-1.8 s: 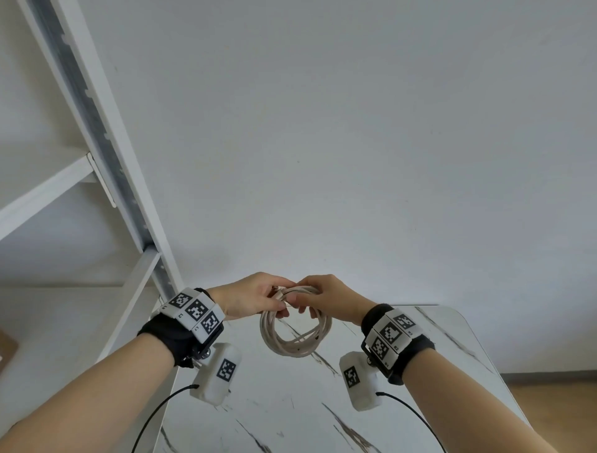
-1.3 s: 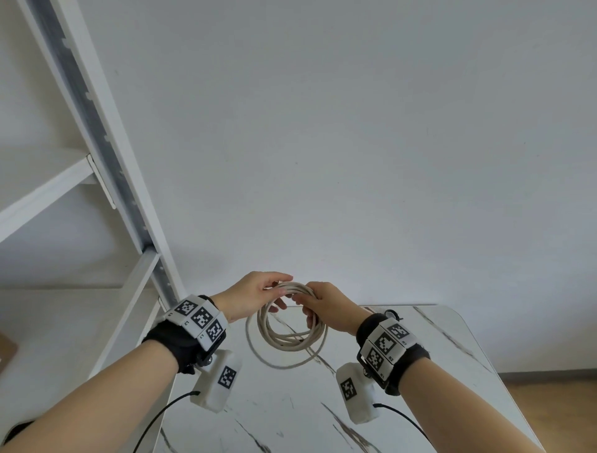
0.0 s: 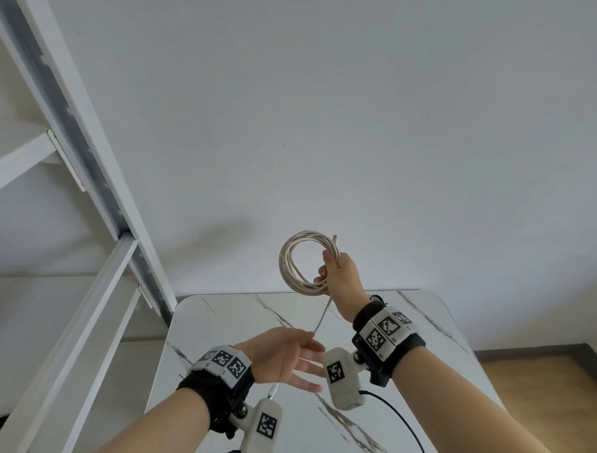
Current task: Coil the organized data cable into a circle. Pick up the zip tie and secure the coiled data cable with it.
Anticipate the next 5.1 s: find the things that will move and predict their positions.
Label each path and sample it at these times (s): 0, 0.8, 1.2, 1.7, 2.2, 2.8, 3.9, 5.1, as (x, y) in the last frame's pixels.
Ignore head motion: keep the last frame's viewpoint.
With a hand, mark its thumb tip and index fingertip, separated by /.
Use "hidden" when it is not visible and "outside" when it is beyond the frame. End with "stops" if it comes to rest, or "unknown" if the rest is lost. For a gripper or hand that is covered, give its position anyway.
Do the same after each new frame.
white data cable: (309, 263) (310, 276) (302, 292) (299, 313) (297, 334) (299, 343) (358, 314) (320, 301)
black cable tie strap: (376, 299) (376, 299) (376, 299) (376, 299) (376, 299) (376, 299) (376, 299) (343, 271)
left hand: (321, 336)/(323, 353) (275, 279)/(283, 274) (271, 275)/(280, 269) (292, 288)/(294, 302) (282, 312)/(280, 319) (303, 313)/(298, 323) (361, 295)/(366, 298) (317, 281)/(322, 284)
right hand: (326, 250)/(322, 261) (329, 262)/(326, 271) (317, 276)/(316, 284) (307, 290)/(308, 301) (302, 312)/(307, 298) (307, 330)/(316, 315) (366, 298)/(366, 302) (346, 274)/(343, 275)

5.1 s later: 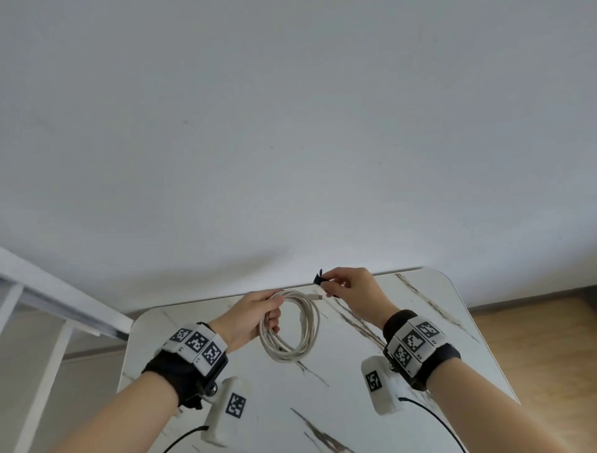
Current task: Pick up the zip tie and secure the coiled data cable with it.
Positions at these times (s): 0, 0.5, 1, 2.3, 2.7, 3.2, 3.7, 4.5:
white data cable: (289, 326) (258, 331) (256, 323) (264, 344) (261, 356) (258, 364) (245, 347) (265, 332)
black cable tie strap: (320, 278) (271, 299) (266, 300) (272, 304) (271, 314) (273, 316) (257, 308) (259, 290)
left hand: (285, 299)/(291, 304) (265, 292)/(266, 309) (256, 275)/(255, 298) (267, 299)/(252, 307) (265, 310)/(252, 318) (260, 319)/(260, 324) (246, 306)/(244, 311) (256, 287)/(249, 300)
right hand: (323, 283)/(319, 283) (263, 285)/(264, 288) (260, 286)/(267, 283) (265, 325)/(259, 296) (287, 305)/(269, 299) (277, 292)/(281, 288) (267, 297)/(267, 297) (264, 308)/(260, 307)

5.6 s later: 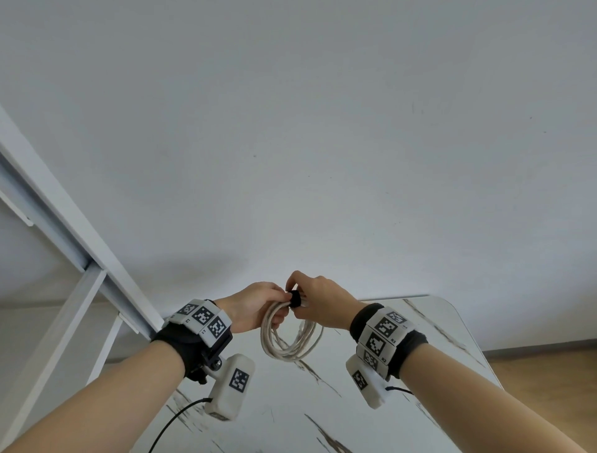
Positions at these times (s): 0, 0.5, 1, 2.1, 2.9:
white data cable: (291, 330) (291, 323) (289, 324) (276, 329) (275, 361)
black cable tie strap: (295, 299) (296, 298) (291, 297) (271, 299) (272, 336)
left hand: (289, 296)/(283, 299) (292, 298)/(285, 298) (290, 300)/(284, 298) (266, 296)/(272, 296) (254, 361)/(260, 346)
right hand: (295, 306)/(290, 289) (289, 316)/(290, 298) (291, 307)/(287, 293) (295, 325)/(285, 298) (289, 356)/(289, 344)

